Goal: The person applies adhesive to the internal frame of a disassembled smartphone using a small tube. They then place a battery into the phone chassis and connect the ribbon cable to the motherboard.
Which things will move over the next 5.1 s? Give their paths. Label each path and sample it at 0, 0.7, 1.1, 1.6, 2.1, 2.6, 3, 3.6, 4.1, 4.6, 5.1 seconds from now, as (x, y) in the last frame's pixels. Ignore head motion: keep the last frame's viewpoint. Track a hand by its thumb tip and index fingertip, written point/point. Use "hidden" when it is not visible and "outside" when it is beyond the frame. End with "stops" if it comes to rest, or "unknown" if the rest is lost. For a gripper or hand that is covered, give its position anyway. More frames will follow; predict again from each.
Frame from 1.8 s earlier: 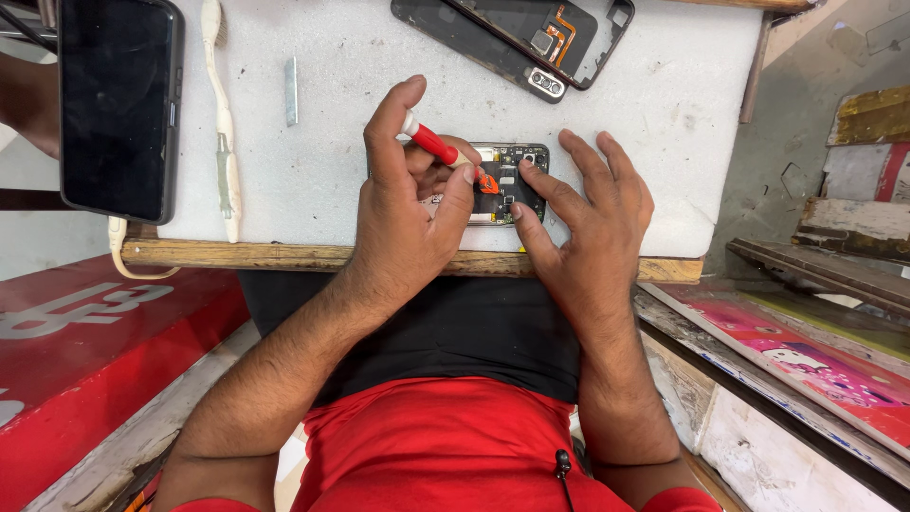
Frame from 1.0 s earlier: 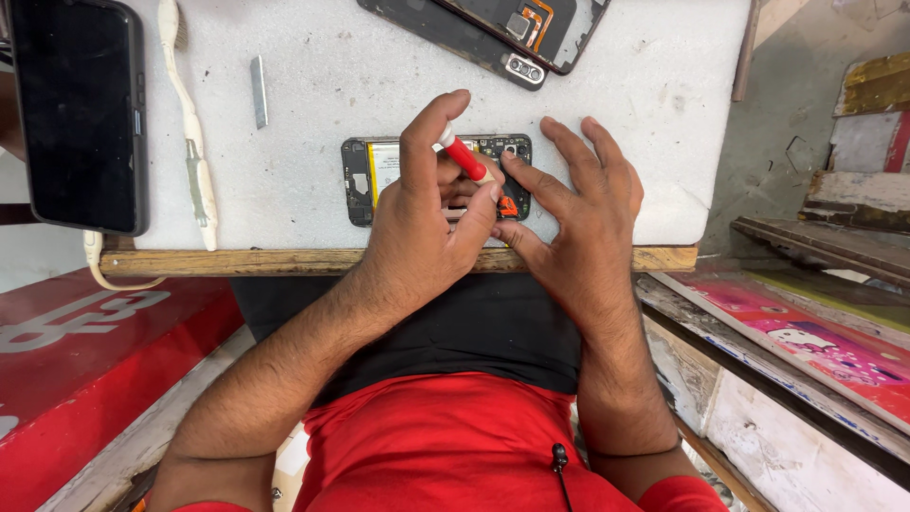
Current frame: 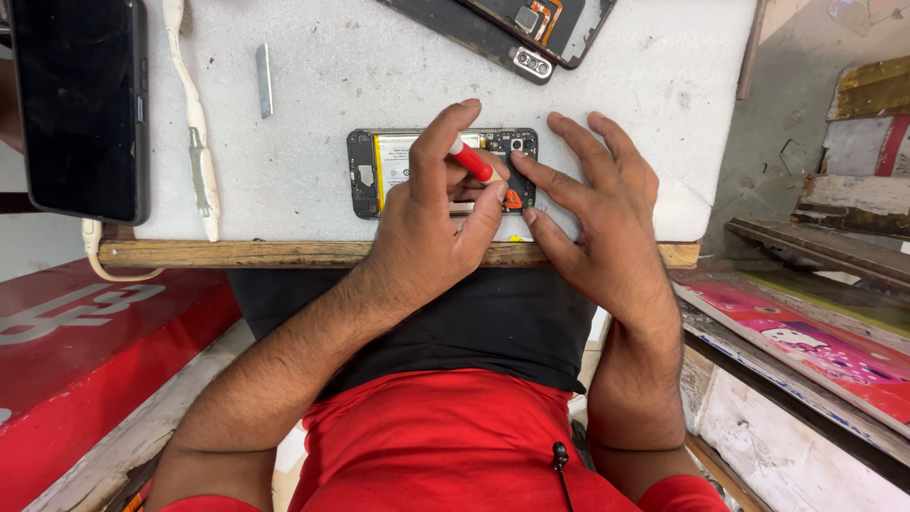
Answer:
red and white precision screwdriver: (485, 172) (492, 178) (499, 187) (547, 228) (554, 216) (553, 215) (554, 220) (538, 215) (535, 213) (548, 222) (524, 177)
left hand: (499, 190)/(468, 110) (506, 199)/(481, 120) (513, 203)/(493, 139) (563, 247)/(604, 245) (552, 234)/(610, 233) (556, 228)/(613, 234) (557, 238)/(616, 223) (563, 251)/(605, 240) (553, 240)/(606, 235) (552, 242)/(607, 243) (571, 212)/(649, 168)
right hand: (530, 222)/(518, 163) (531, 235)/(519, 164) (529, 228)/(517, 159) (508, 229)/(523, 180) (518, 221)/(522, 169) (523, 212)/(538, 193) (517, 213)/(527, 171) (530, 212)/(528, 172) (520, 222)/(529, 182) (514, 227)/(524, 191) (520, 229)/(528, 166)

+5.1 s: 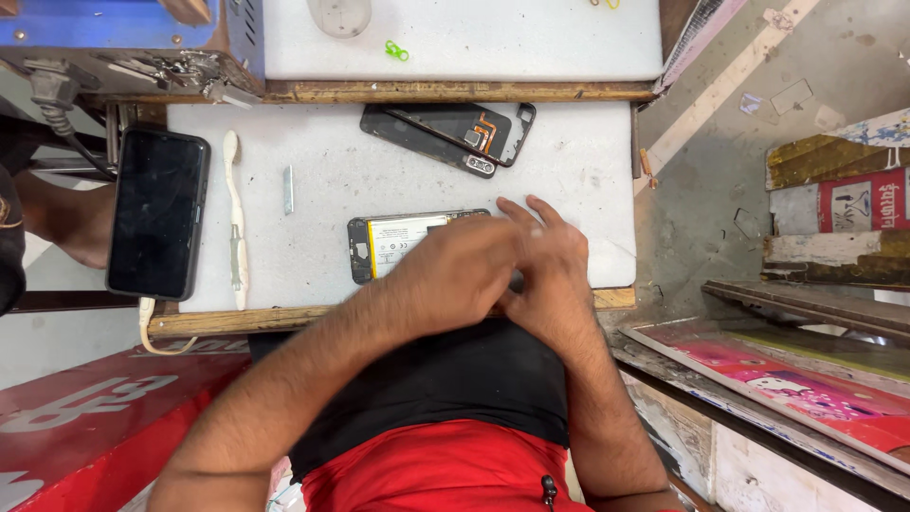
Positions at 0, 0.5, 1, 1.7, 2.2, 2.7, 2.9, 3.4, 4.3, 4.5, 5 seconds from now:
red and white precision screwdriver: (475, 235) (434, 184) (372, 105) (226, 296) (270, 294) (243, 193) (256, 168) (268, 162) (285, 163) (284, 162) (429, 214)
grey phone display frame with red edge: hidden hidden (444, 82) (236, 210) (255, 149) stops
right hand: (487, 283)/(487, 233) (480, 278)/(483, 231) (478, 280)/(478, 232) (473, 283)/(474, 233) (474, 281)/(476, 232) (483, 278)/(484, 237) (489, 263)/(488, 232) (463, 265)/(462, 230) (469, 258)/(463, 233) (468, 257)/(462, 232) (479, 269)/(487, 238)

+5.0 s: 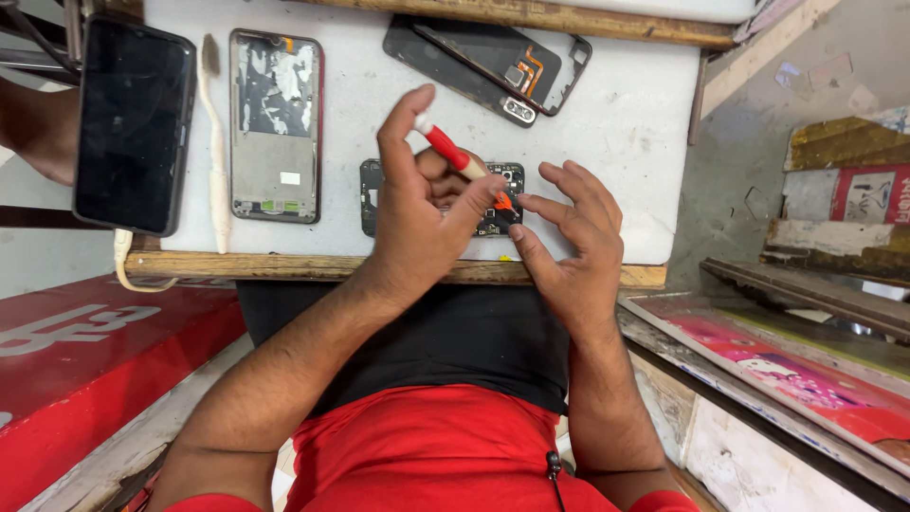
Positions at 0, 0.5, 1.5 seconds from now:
red and white precision screwdriver: (465, 165) (489, 191) (500, 151)
left hand: (493, 184)/(428, 98) (518, 210)/(464, 131) (530, 169)/(506, 101)
right hand: (511, 232)/(524, 199) (511, 234)/(528, 221) (497, 234)/(510, 199)

